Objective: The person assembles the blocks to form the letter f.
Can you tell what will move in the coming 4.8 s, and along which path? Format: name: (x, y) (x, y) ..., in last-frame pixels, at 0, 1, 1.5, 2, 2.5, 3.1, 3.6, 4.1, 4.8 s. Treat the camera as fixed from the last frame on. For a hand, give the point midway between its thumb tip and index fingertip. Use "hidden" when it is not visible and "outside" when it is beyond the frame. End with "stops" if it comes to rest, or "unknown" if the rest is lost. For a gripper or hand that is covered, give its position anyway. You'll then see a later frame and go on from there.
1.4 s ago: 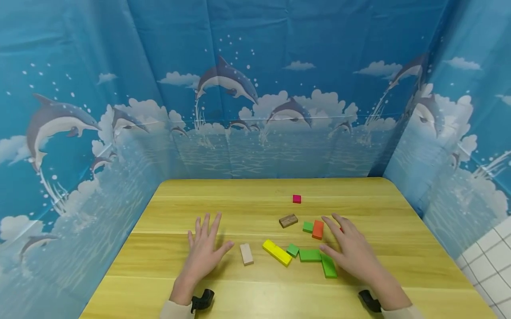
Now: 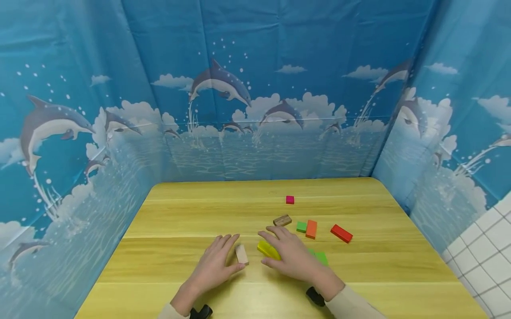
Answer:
pale natural wood block: (241, 254) (241, 257) (244, 258) (250, 259) (257, 265) stops
left hand: (250, 249) (249, 258) (252, 259) (259, 261) (265, 266) (267, 268) (266, 268) (262, 255) (262, 254)
right hand: (268, 246) (251, 256) (253, 258) (259, 260) (265, 266) (268, 269) (268, 266) (276, 261) (279, 255)

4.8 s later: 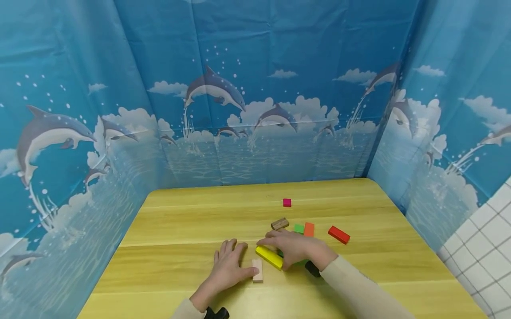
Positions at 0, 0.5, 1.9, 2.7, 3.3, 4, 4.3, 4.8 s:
long yellow block: (270, 258) (268, 256) (260, 246) (255, 246) stops
right hand: (277, 256) (277, 255) (270, 246) (265, 247) (263, 246) (263, 246) (264, 244) (272, 232)

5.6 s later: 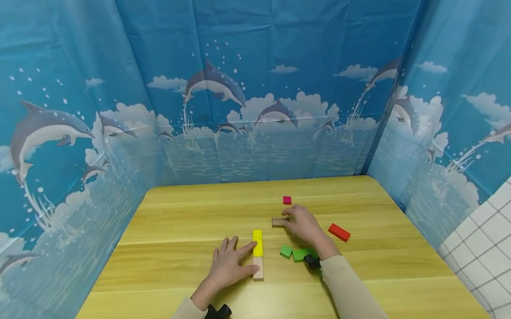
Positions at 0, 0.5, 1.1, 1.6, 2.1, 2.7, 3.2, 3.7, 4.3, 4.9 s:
dark brown wooden block: (279, 222) (280, 223) (281, 222) (280, 221) (282, 218) (277, 216) (272, 216) (267, 218) (259, 220) (257, 223)
right hand: (289, 219) (292, 223) (292, 224) (292, 221) (293, 215) (286, 211) (280, 209) (275, 210) (268, 213) (262, 219)

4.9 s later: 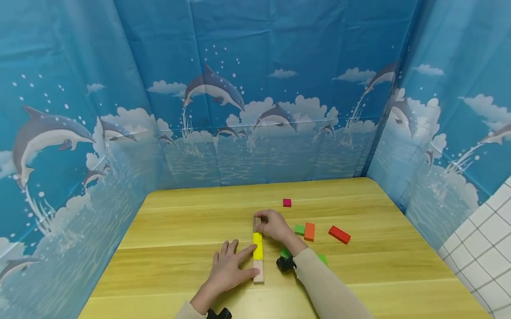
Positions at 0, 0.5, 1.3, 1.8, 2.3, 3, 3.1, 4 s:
right hand: (262, 221) (263, 224) (263, 223) (267, 221) (275, 223) (286, 236) (287, 239) (289, 254)

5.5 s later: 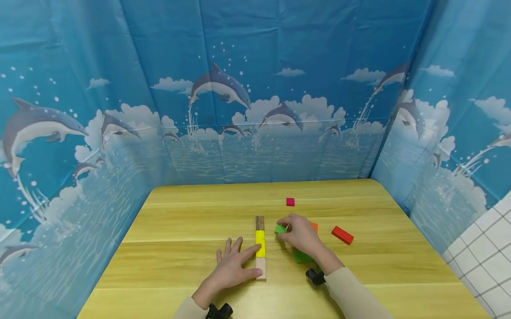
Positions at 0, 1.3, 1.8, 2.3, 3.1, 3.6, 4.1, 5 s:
small green square block: (280, 229) (263, 218) (262, 218) (267, 211) (275, 205) stops
right hand: (285, 230) (269, 219) (268, 218) (273, 211) (281, 204) (281, 203) (285, 202) (298, 217)

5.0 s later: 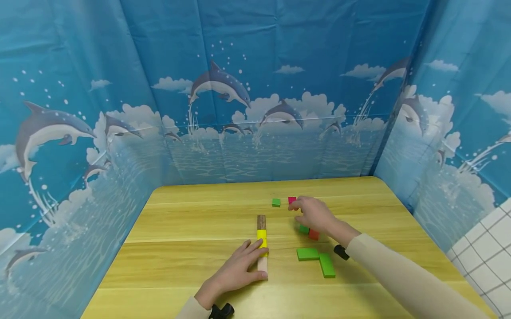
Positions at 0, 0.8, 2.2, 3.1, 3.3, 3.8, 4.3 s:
green rectangular block: (307, 253) (307, 253) (306, 256) (300, 249) (298, 245) (289, 237) (282, 229)
right hand: (299, 215) (309, 238) (308, 258) (302, 249) (299, 247) (291, 238) (285, 230)

